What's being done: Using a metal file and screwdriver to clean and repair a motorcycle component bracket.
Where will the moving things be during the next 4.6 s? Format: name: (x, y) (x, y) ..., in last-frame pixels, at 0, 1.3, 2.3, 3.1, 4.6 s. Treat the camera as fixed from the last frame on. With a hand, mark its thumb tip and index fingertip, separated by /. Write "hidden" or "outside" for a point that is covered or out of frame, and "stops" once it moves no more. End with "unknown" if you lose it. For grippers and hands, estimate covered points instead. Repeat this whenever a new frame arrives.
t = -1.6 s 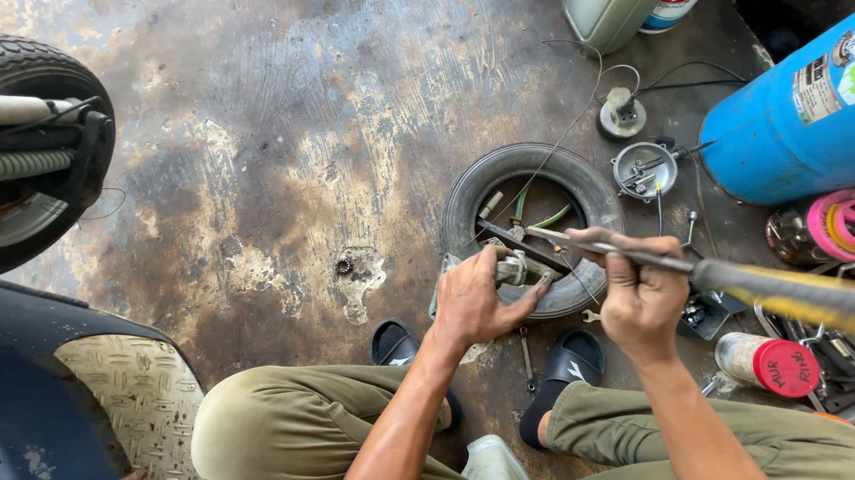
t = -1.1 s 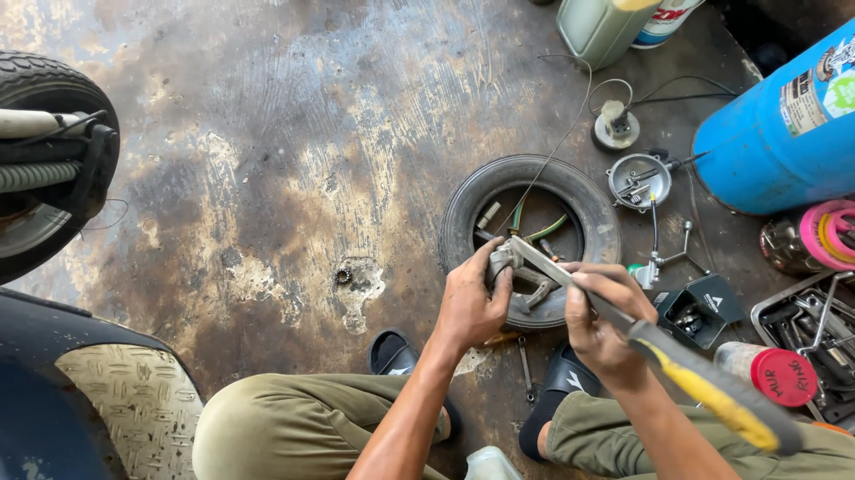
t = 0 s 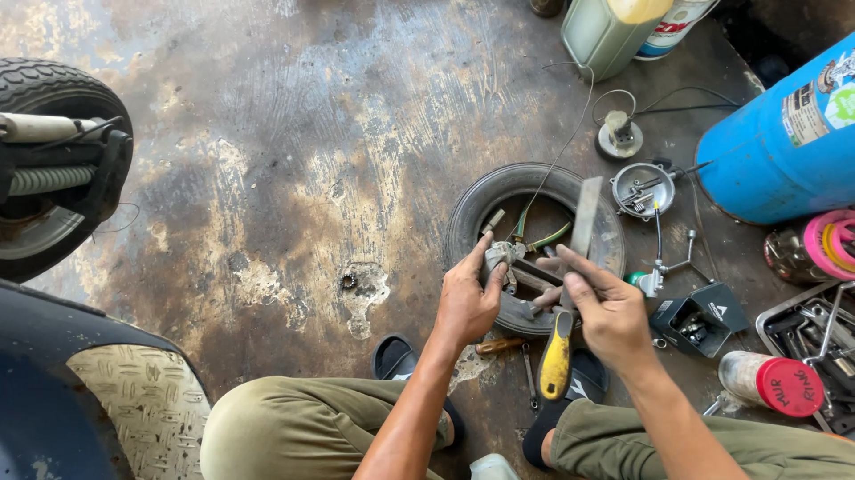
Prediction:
flat metal file with yellow and black handle: (570, 287) (532, 292) (583, 270) (550, 301) (563, 266)
grey metal motorcycle bracket with lever and cable: (505, 261) (508, 262) (533, 255) (510, 262) (505, 281)
left hand: (502, 269)/(492, 234) (509, 272)/(502, 242) (529, 276)/(526, 234) (504, 275)/(498, 239) (499, 266)/(493, 241)
right hand: (570, 275)/(559, 245) (539, 316)/(531, 276) (579, 289)/(582, 256) (549, 317)/(551, 274) (566, 254)/(569, 242)

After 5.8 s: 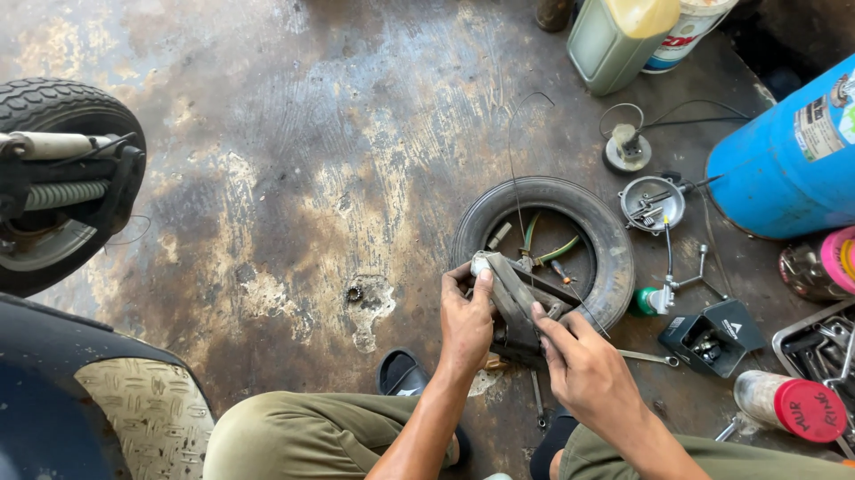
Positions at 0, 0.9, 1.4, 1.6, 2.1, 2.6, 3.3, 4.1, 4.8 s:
flat metal file with yellow and black handle: (534, 312) (536, 318) (534, 311) (528, 301) (525, 311) (532, 311) (535, 292) (525, 305) (558, 268)
grey metal motorcycle bracket with lever and cable: (508, 315) (509, 335) (509, 336) (510, 338) (506, 341) stops
right hand: (549, 346)/(533, 311) (558, 358)/(538, 321) (548, 350)/(533, 314) (541, 337)/(526, 302) (538, 348)/(525, 313) (544, 354)/(532, 316) (543, 328)/(530, 290) (535, 345)/(525, 305) (561, 298)/(553, 266)

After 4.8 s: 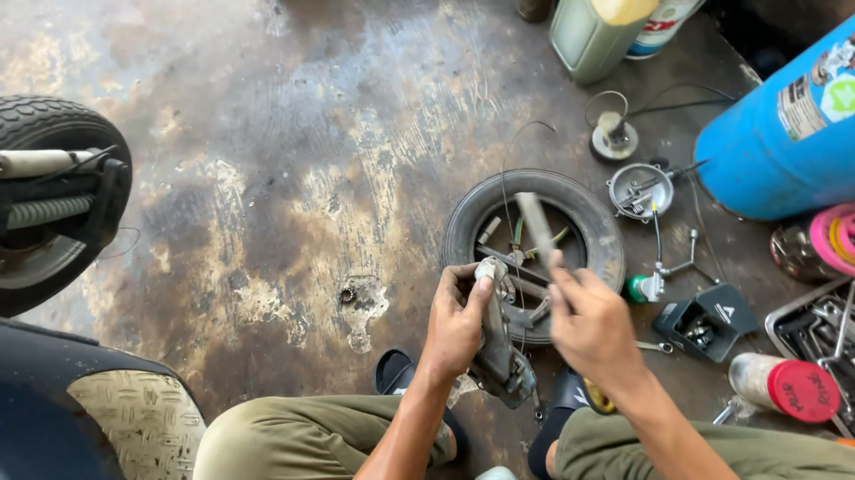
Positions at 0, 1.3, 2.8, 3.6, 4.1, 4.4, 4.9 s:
flat metal file with yellow and black handle: (550, 261) (527, 289) (534, 294) (584, 272) (551, 286) (537, 285) (526, 282)
grey metal motorcycle bracket with lever and cable: (500, 336) (498, 291) (509, 304) (511, 285) (506, 277) (502, 276) (507, 287)
left hand: (488, 277)/(484, 270) (495, 284)/(494, 263) (505, 289)/(500, 270) (505, 286)/(507, 260) (501, 282)/(504, 253) (494, 278)/(496, 246) (503, 290)/(511, 255)
right hand: (554, 291)/(545, 259) (538, 327)/(525, 288) (542, 330)/(530, 292) (583, 304)/(583, 264) (552, 321)/(549, 273) (544, 324)/(539, 278) (536, 320)/(525, 274)

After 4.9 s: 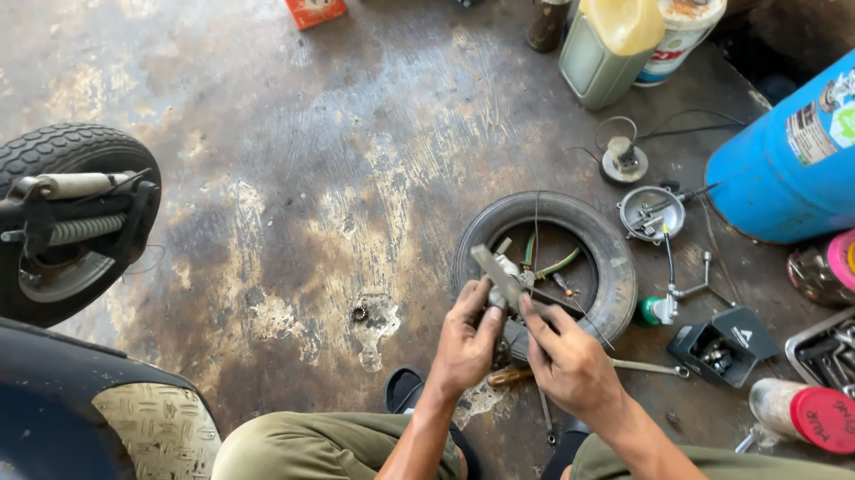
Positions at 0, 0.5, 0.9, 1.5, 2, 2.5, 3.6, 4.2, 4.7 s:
grey metal motorcycle bracket with lever and cable: (502, 307) (494, 313) (502, 321) (504, 312) (502, 305) (502, 301) (504, 305) (507, 307) (510, 289)

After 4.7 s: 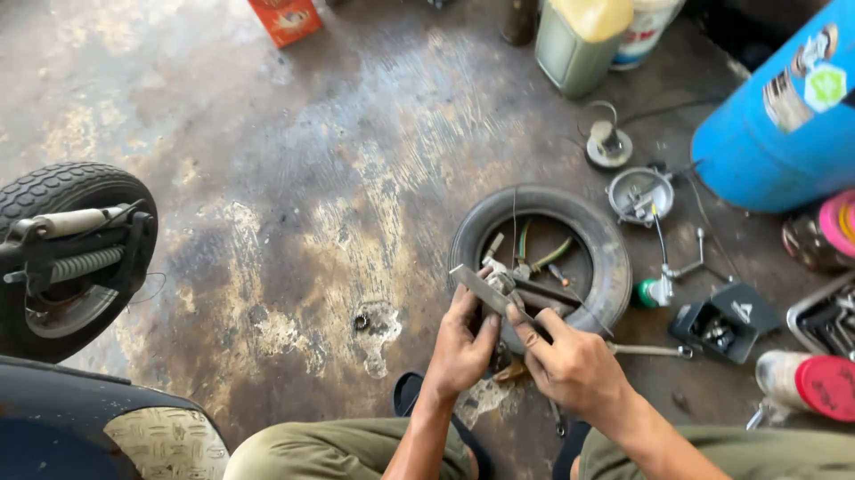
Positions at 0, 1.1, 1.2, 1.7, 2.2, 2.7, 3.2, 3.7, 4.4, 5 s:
flat metal file with yellow and black handle: (509, 308) (508, 287) (542, 287) (564, 280) (553, 286) (553, 296) (538, 300) (545, 299) (540, 297) (516, 317)
grey metal motorcycle bracket with lever and cable: (497, 291) (500, 314) (500, 307) (502, 308) (492, 304) (483, 304) (486, 305) (494, 314) (492, 318) (477, 334)
left hand: (493, 323)/(494, 271) (510, 334)/(498, 283) (505, 326)/(492, 270) (504, 335)/(498, 274) (491, 312)/(475, 265) (471, 300)/(466, 272) (453, 309)/(455, 284) (482, 316)/(463, 289) (416, 299)/(447, 296) (412, 297)/(434, 310)
right hand: (536, 349)/(509, 306) (519, 318)/(498, 284) (537, 313)/(522, 274) (566, 319)/(560, 270) (554, 315)/(549, 269) (548, 309)/(546, 268) (535, 317)/(528, 275) (540, 314)/(533, 274) (521, 317)/(538, 280) (494, 340)/(506, 308)

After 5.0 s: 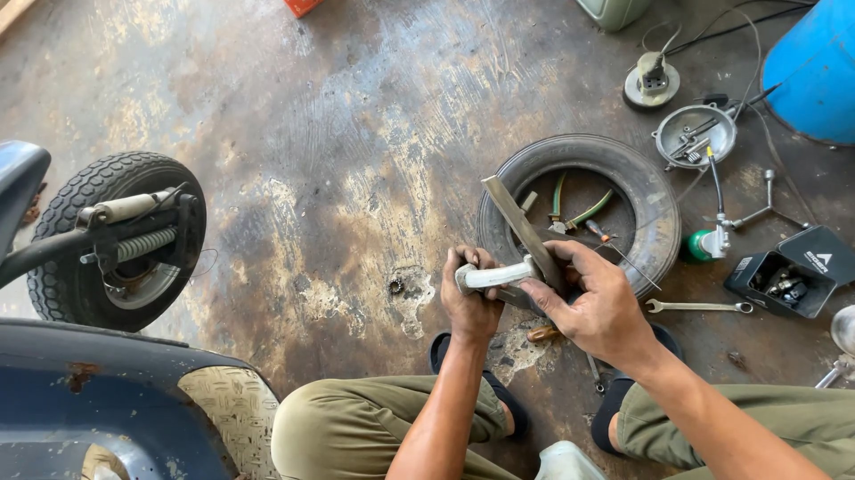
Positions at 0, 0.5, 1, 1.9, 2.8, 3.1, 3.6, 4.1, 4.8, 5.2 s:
flat metal file with yellow and black handle: (548, 264) (557, 261) (518, 292) (510, 284) (533, 295) (530, 295) (590, 260) (594, 248) stops
grey metal motorcycle bracket with lever and cable: (510, 284) (515, 273) (526, 267) (519, 260) (506, 277) (504, 277) (521, 276) (526, 270) (512, 266) (509, 271)
left hand: (446, 252)/(468, 263) (444, 248)/(472, 255) (477, 254)/(508, 259) (471, 255)/(494, 258) (444, 249)/(475, 264) (442, 250)/(471, 264) (445, 249)/(475, 262) (481, 253)/(488, 249) (454, 250)/(466, 251) (446, 253)/(458, 248)
right hand: (525, 288)/(538, 256) (555, 284)/(555, 263) (521, 312)/(517, 291) (512, 305)/(510, 289) (527, 321)/(530, 295) (528, 322)/(529, 292) (578, 279)/(590, 243) (577, 245)/(594, 214) (585, 246)/(592, 218) (582, 250)/(586, 225)

